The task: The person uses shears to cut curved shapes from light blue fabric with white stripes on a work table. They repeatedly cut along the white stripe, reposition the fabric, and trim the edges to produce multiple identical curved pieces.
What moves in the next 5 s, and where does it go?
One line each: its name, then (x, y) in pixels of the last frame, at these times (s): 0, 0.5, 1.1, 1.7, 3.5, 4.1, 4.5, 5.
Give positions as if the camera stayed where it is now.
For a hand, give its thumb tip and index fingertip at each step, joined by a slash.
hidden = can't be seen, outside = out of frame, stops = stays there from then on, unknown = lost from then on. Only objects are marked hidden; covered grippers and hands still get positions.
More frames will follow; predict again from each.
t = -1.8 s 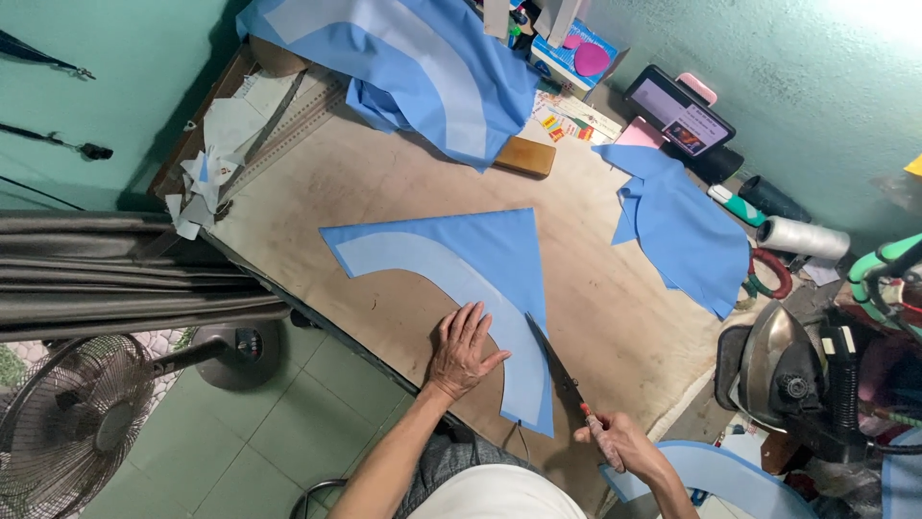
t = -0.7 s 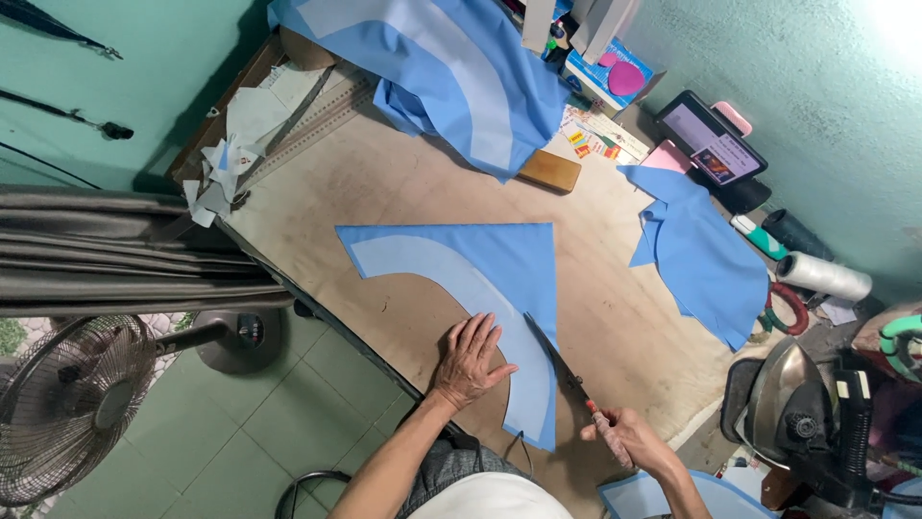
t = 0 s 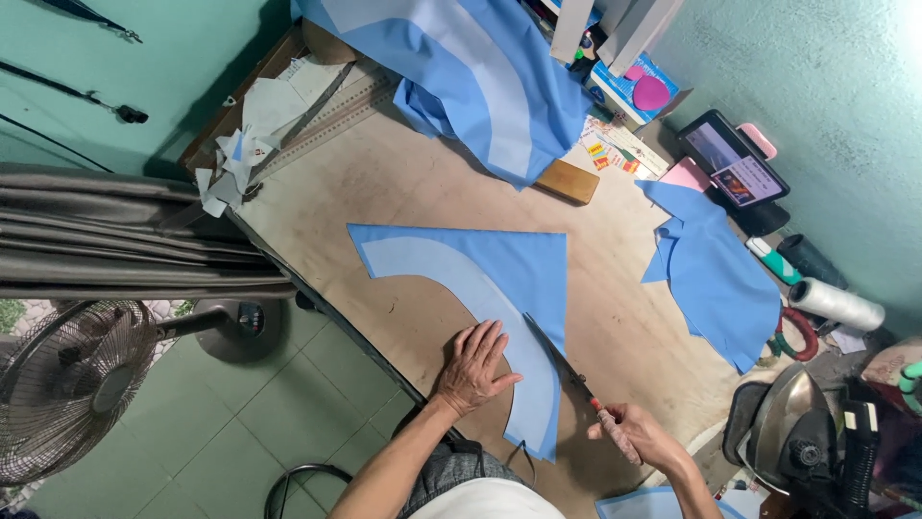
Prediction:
large tailor's shears: (582, 385) (581, 381) (572, 368) (565, 355) (550, 331) (543, 321) (545, 319) (536, 309)
left hand: (525, 372)/(507, 334) (523, 372)/(506, 332) (500, 318)/(493, 288) (500, 317)/(490, 283) (493, 312)/(482, 282) (494, 315)/(473, 278) stops
right hand: (595, 408)/(596, 426) (605, 413)/(596, 430) (595, 400)/(586, 408) (592, 389)/(578, 390) (574, 359)/(563, 367) (566, 353)/(557, 353) (574, 342)/(563, 346) (558, 339)/(562, 346)

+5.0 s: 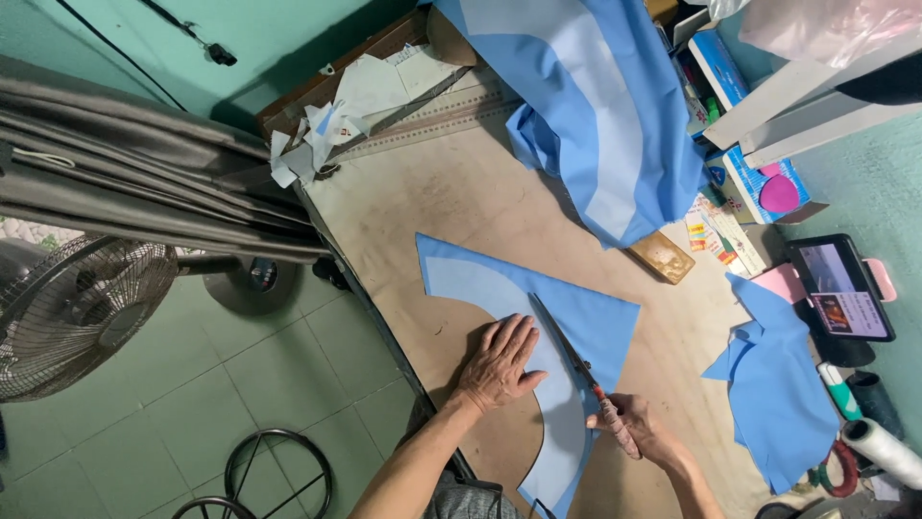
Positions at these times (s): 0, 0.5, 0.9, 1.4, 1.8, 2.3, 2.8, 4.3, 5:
large tailor's shears: (583, 369) (586, 364) (584, 357) (584, 347) (585, 343) (582, 338) (577, 337) (702, 496) (702, 496)
curved blue fabric piece with white stripe: (534, 326) (535, 325) (535, 324) (535, 324) (535, 324) (535, 323) (535, 324) (554, 379) (557, 392)
triangular blue fabric offcut: (602, 324) (602, 324) (602, 324) (602, 324) (602, 324) (602, 324) (602, 324) (602, 324) (793, 397)
left hand: (547, 371)/(537, 330) (546, 371)/(536, 329) (547, 370)/(536, 328) (547, 370)/(536, 329) (546, 370)/(536, 329) (546, 371)/(536, 329) (546, 371)/(536, 330) (539, 345)/(546, 331) (754, 315)/(763, 303)
right hand: (600, 408)/(602, 415) (601, 406)/(604, 410) (610, 405)/(602, 390) (595, 393)/(616, 396) (597, 388)/(623, 392) (597, 385)/(615, 387) (598, 376)/(610, 387) (641, 470)/(643, 464) (786, 462)/(778, 456)

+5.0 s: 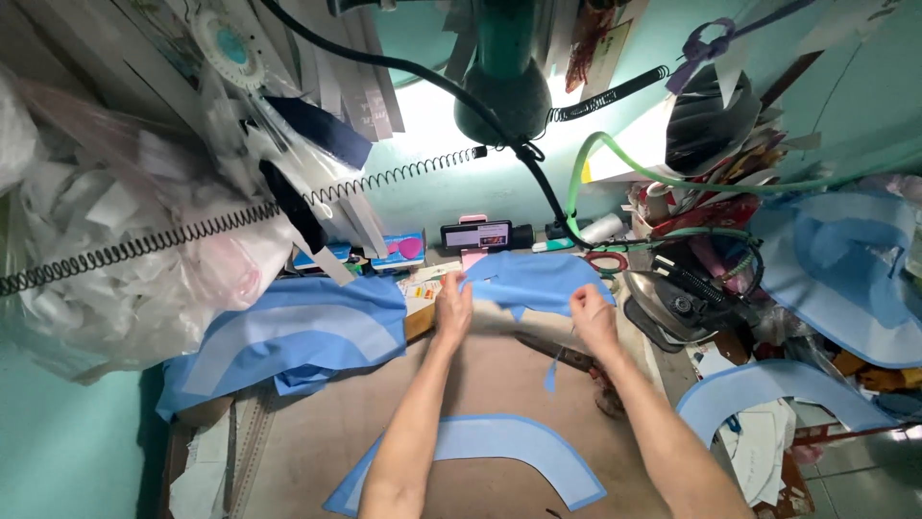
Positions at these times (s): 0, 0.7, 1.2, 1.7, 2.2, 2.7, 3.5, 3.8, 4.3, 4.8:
large tailor's shears: (573, 359) (573, 359) (573, 359) (573, 359) (573, 359) (595, 396) (559, 483) (557, 486) stops
curved blue fabric piece with white stripe: (483, 437) (456, 433) (485, 437) (509, 432) (501, 453) (510, 458) (513, 453) stops
left hand: (468, 287)/(463, 279) (347, 506)/(337, 501) (431, 419)/(430, 416) (502, 389)/(503, 388) (504, 507)/(494, 505) (506, 448)/(501, 459) (511, 454)/(511, 457) (500, 445)/(483, 462) (493, 425)/(477, 402) (493, 424)/(476, 402)
right hand: (574, 298)/(574, 299) (553, 459)/(568, 446) (568, 453)/(564, 448) (546, 511)/(547, 514) (588, 399)/(595, 400) (595, 446)/(606, 430) outside outside outside outside

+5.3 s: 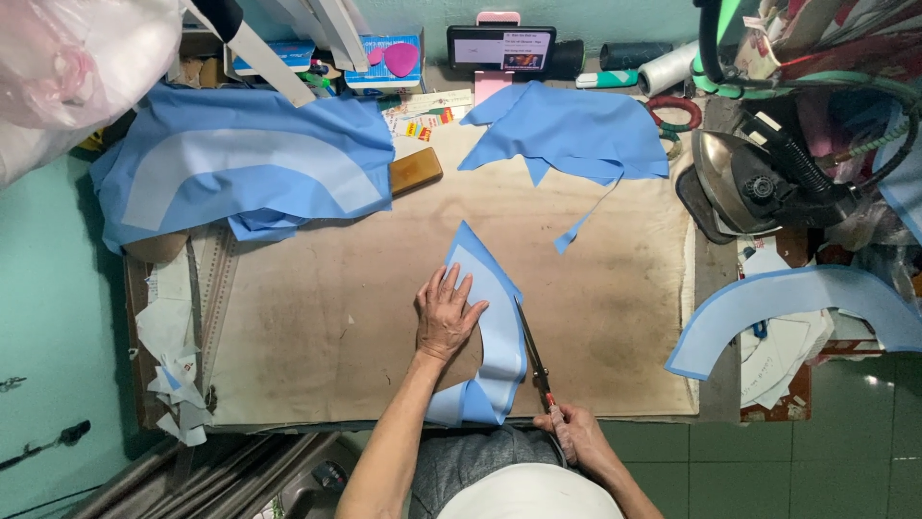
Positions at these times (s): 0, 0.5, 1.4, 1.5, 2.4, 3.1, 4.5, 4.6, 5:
large tailor's shears: (542, 376) (545, 373) (547, 355) (546, 353) (548, 340) (549, 319) (537, 301) (534, 299) (532, 295)
left hand: (487, 301)/(471, 277) (486, 300)/(469, 276) (481, 296)/(464, 273) (481, 296)/(464, 273) (479, 293)/(460, 271) (476, 292)/(456, 269) stops
right hand: (545, 407)/(535, 422) (557, 400)/(544, 417) (563, 381)/(558, 390) (566, 381)/(558, 390) (564, 366)/(561, 373) (573, 334)/(561, 352) (563, 315)/(560, 328) (561, 309)/(557, 328) (556, 303)/(564, 314)

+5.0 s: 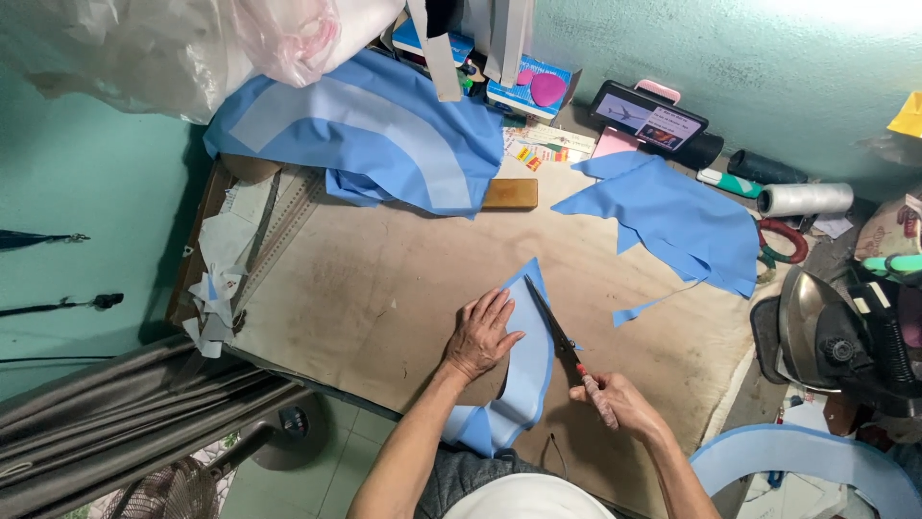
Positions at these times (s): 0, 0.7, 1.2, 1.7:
large tailor's shears: (569, 353) (568, 343) (639, 371) (658, 393)
curved blue fabric piece with white stripe: (527, 365) (527, 364) (525, 380) (526, 392)
thin blue fabric strip: hidden (548, 295) (548, 295) (573, 307)
left hand: (524, 331)/(513, 302) (523, 330)/(512, 301) (523, 324)/(515, 301) (583, 313)/(578, 312)
right hand: (587, 369)/(592, 383) (584, 360)/(576, 366) (637, 396)/(611, 400) (653, 415)/(631, 414)

